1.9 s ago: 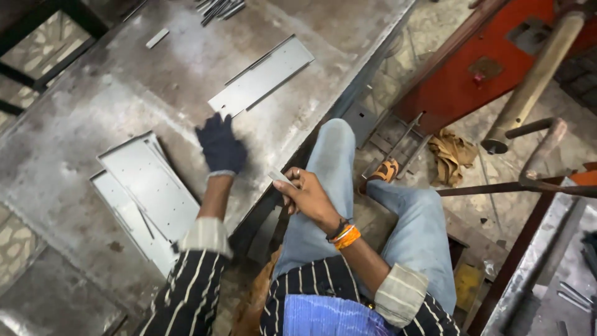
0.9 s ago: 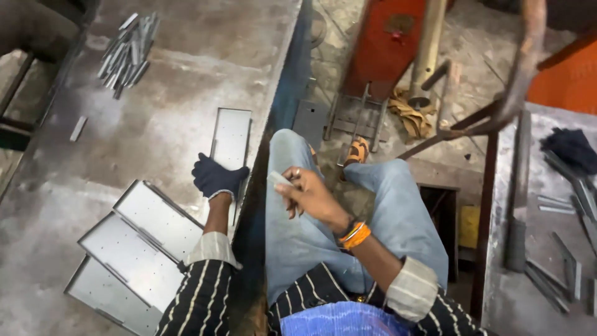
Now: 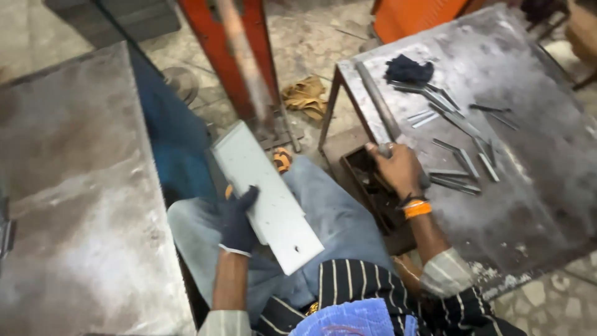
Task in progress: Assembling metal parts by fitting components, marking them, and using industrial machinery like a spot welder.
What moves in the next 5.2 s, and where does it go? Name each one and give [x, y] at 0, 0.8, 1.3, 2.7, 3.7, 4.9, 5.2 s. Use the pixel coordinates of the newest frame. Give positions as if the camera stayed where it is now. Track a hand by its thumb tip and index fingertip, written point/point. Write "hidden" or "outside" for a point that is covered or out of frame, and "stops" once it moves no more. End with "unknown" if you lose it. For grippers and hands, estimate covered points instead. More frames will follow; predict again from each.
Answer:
perforated sheet-metal tray: [266, 196] [351, 189] [354, 196] [242, 221] [236, 219] [242, 215] [256, 204]
small flat metal piece: [383, 150] [452, 138] [371, 173] hidden hidden hidden hidden
narrow metal channel strip: hidden hidden hidden [236, 211] [269, 198] [281, 195] [292, 174]
left hand: [253, 190]/[256, 184] [330, 180]/[328, 171] [335, 183]/[336, 178] [238, 216]/[237, 207] [233, 217]/[234, 209] [244, 211]/[243, 200] [260, 203]/[248, 182]
right hand: [369, 146]/[389, 154] [455, 144]/[459, 134] [368, 176]/[374, 166] [253, 219]/[247, 208] [262, 200]/[266, 178] [277, 202]/[271, 176] [288, 183]/[305, 185]

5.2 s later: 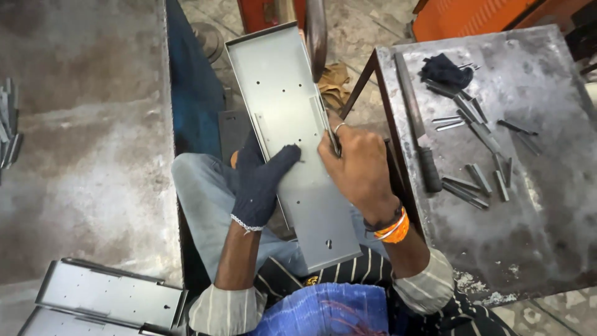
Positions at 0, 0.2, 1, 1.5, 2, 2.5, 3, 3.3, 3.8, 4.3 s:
perforated sheet-metal tray: [292, 147] [302, 139] [302, 140] [291, 90] [277, 93] [263, 117] [139, 196] [109, 272] [85, 317] [76, 317]
small flat metal piece: hidden hidden hidden hidden hidden hidden hidden [176, 218] [134, 283] [142, 259]
narrow metal channel strip: [329, 129] [331, 121] [335, 118] [327, 109] [327, 119] [328, 115] hidden hidden hidden hidden
left hand: [294, 149]/[285, 127] [294, 137]/[286, 115] [297, 136]/[293, 118] [283, 96]/[281, 77] [283, 97]/[282, 79] [283, 112]/[280, 94] [210, 159]/[200, 145] [131, 249]/[124, 247] [108, 310]/[84, 322] [101, 304]/[61, 324]
right hand: [324, 137]/[338, 143] [325, 127]/[339, 135] [327, 128]/[344, 138] [329, 128]/[337, 120] [324, 132]/[334, 127] [328, 143]/[342, 147] [239, 145]/[260, 145] [187, 223]/[198, 217] [141, 281]/[148, 271] [151, 262]/[155, 258]

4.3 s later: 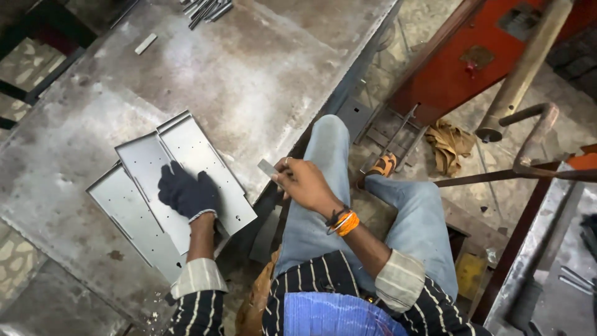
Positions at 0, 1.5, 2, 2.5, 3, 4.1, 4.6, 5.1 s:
perforated sheet-metal tray: [208, 173] [298, 181] stops
small flat metal piece: [269, 169] [443, 192] hidden hidden hidden hidden hidden hidden
long flat file with black handle: [549, 254] [547, 242] [562, 187] [548, 198] [545, 189] [552, 208] [551, 214] [551, 224]
left hand: [202, 172]/[173, 164] [468, 172]/[472, 169] [591, 100]/[574, 120] [581, 106]/[565, 125] [575, 98]/[567, 113] [569, 116]/[575, 130] [576, 126]/[581, 134] [576, 127]/[578, 140]
right hand: [275, 177]/[275, 176] [518, 251]/[536, 249] [516, 231]/[549, 205] [533, 223]/[513, 221] [534, 215]/[518, 217] [556, 237]/[533, 224] [544, 240]/[518, 228] [546, 248]/[521, 234]

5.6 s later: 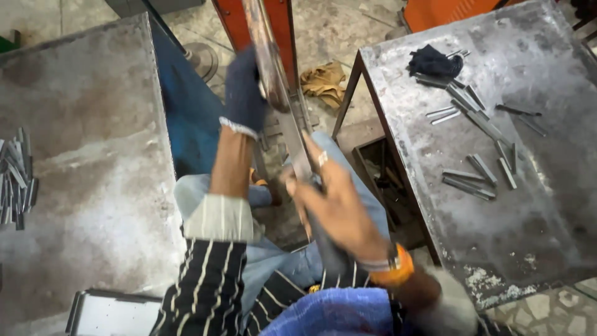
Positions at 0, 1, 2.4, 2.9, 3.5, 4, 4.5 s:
long flat file with black handle: [297, 149] [292, 147] [297, 165] [292, 115] [287, 148] [309, 102] [324, 66]
left hand: [269, 62]/[278, 57] [253, 53]/[271, 55] [257, 87]/[267, 106] [215, 56]/[221, 57] [195, 170]/[185, 161] [221, 169]/[217, 162] [256, 153]/[249, 138]
right hand: [294, 192]/[302, 135] [291, 164]/[276, 168] [305, 204]/[292, 207] [338, 151]/[329, 135] [325, 150]/[320, 137] [328, 93]/[321, 88] [350, 37]/[346, 27]

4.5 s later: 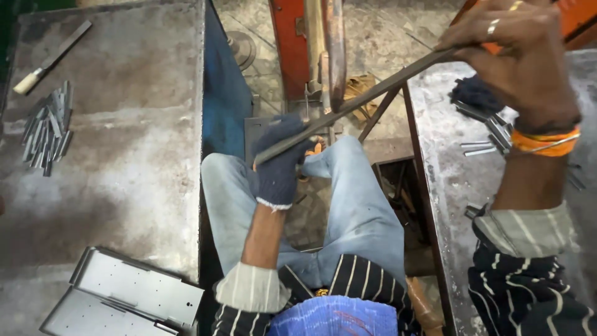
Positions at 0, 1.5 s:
long flat file with black handle: [406, 75] [311, 178]
left hand: [308, 143]/[305, 127] [7, 194]/[9, 191]
right hand: [443, 52]/[444, 41] [339, 188]/[339, 191]

